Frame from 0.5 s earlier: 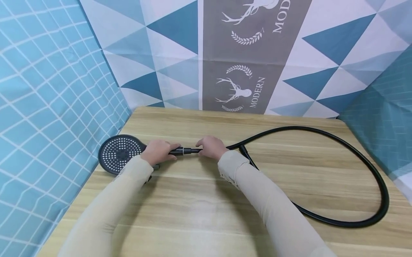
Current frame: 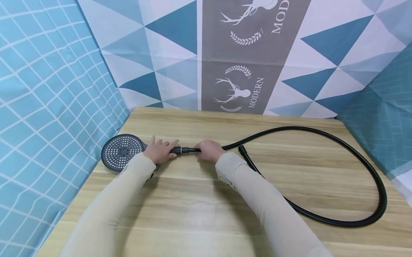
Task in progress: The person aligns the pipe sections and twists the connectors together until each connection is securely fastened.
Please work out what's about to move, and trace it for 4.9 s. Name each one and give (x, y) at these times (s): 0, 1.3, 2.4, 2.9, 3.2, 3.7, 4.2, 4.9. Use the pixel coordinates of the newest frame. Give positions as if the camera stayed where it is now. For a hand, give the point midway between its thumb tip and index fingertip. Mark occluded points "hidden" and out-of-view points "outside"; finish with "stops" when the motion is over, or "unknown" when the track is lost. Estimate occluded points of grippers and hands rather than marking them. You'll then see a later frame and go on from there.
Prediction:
black handheld shower head: (128, 151) (121, 150) (123, 156) (123, 154) (124, 153) (124, 157) (125, 159) (124, 163)
metal angle valve: (151, 168) (151, 168) hidden hidden hidden (160, 168) (163, 166) (174, 157)
left hand: (172, 148) (160, 147) (148, 168) (140, 167) (142, 168) (153, 170) (157, 169) (169, 160)
right hand: (192, 153) (235, 138) (241, 158) (242, 159) (243, 160) (243, 160) (240, 164) (235, 162)

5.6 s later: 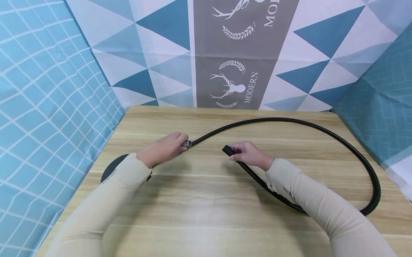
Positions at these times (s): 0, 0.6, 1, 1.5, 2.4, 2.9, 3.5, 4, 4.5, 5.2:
black handheld shower head: (117, 163) (120, 172) stops
black shower hose: (348, 145) (344, 140) (342, 136) (337, 135) stops
metal angle valve: (186, 144) (194, 145) (200, 152) (202, 153) (201, 155) (203, 156) (205, 157) (207, 157) stops
left hand: (182, 147) (195, 150) (198, 156) (199, 158) (199, 160) (201, 161) (204, 161) (205, 163) stops
right hand: (225, 153) (223, 162) (229, 160) (222, 161) (226, 169) (225, 168) (223, 169) (223, 169) (221, 170) (219, 172)

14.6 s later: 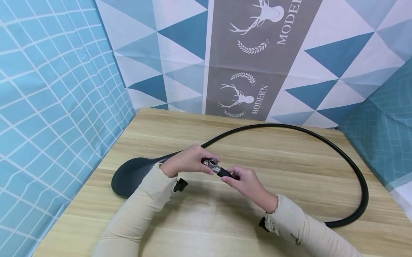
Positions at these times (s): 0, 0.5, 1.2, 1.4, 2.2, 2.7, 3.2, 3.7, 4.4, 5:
left hand: (213, 171) (213, 169) (211, 163) stops

